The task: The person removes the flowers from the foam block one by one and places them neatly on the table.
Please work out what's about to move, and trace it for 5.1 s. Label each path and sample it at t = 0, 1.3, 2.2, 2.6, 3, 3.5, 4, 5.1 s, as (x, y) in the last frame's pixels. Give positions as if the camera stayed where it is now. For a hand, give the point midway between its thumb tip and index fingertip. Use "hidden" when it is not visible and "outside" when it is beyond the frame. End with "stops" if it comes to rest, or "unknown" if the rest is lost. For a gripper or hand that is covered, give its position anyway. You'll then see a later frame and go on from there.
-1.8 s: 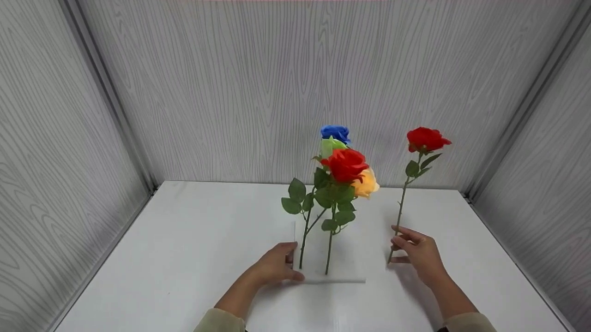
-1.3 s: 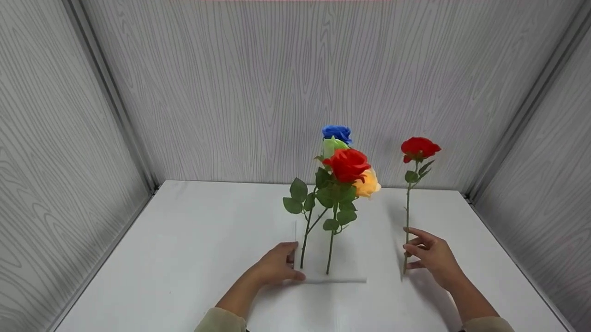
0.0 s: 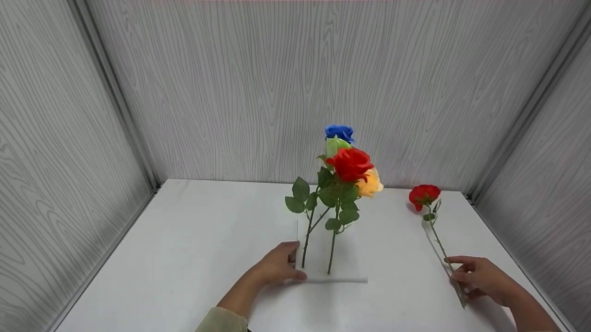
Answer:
red artificial rose: (339, 197) (339, 197) (339, 197) (339, 197) (339, 197) (339, 197) (340, 199) (350, 191)
right hand: (443, 263) (447, 268) (426, 245) (385, 238) (349, 243) (327, 252) (322, 254) (327, 247)

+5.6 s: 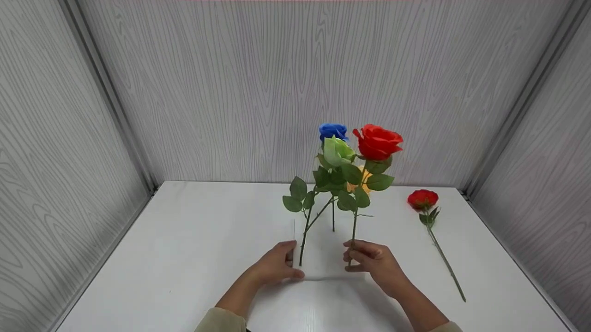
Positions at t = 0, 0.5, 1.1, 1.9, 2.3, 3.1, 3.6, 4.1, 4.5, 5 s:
red artificial rose: (361, 186) (378, 187) (399, 191) (430, 195) (438, 196) (443, 200) (427, 211) (419, 217) (414, 224) (409, 231)
right hand: (340, 245) (359, 246) (380, 249) (409, 252) (420, 253) (438, 261) (440, 265) (436, 270) stops

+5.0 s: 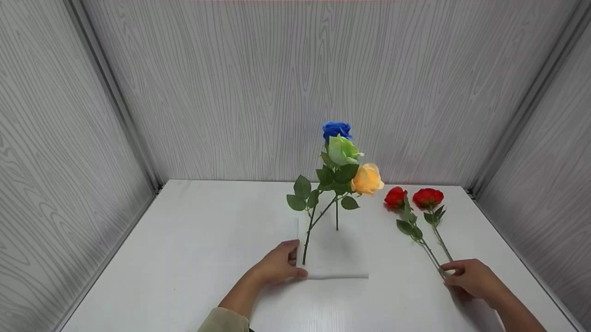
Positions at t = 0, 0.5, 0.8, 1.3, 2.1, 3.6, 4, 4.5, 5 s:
blue artificial rose: (337, 129) (337, 129) (337, 129) (337, 129) (337, 129) (373, 142) (393, 139) (380, 132) (394, 136)
right hand: (438, 271) (438, 271) (434, 263) (397, 228) (345, 213) (335, 214) (340, 211) (343, 211) (347, 208)

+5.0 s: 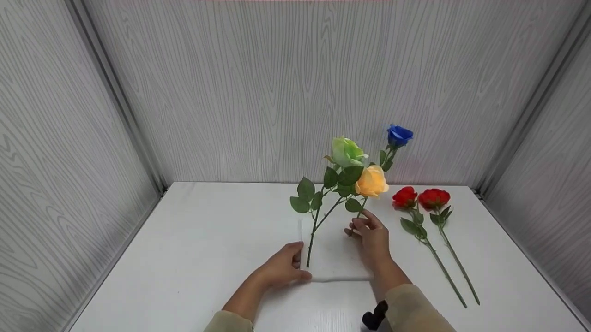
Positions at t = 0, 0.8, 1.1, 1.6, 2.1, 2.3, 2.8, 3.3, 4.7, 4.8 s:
blue artificial rose: (399, 136) (393, 133) (395, 136) (394, 150) (398, 161) (394, 169) (389, 186) (376, 205) (371, 208) (371, 208)
right hand: (352, 209) (370, 211) (380, 215) (398, 229) (413, 240) (415, 246) (422, 260) (425, 264) (382, 235) (373, 230)

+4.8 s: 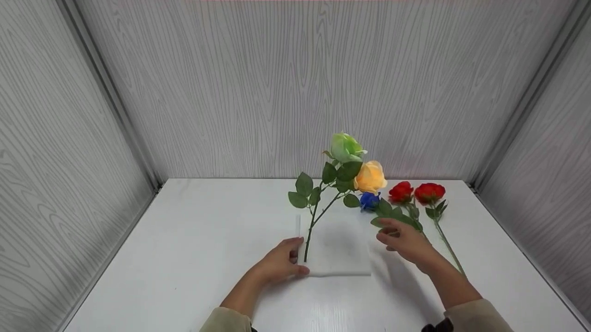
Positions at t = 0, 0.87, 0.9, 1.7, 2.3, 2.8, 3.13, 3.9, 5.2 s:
peach artificial rose: (370, 177) (370, 177) (370, 177) (375, 193) (396, 195) (401, 186) (389, 170) (385, 154) (404, 155)
right hand: (370, 224) (320, 210) (319, 210) (315, 214) (321, 211) (327, 212) (329, 208) (344, 211) (395, 222)

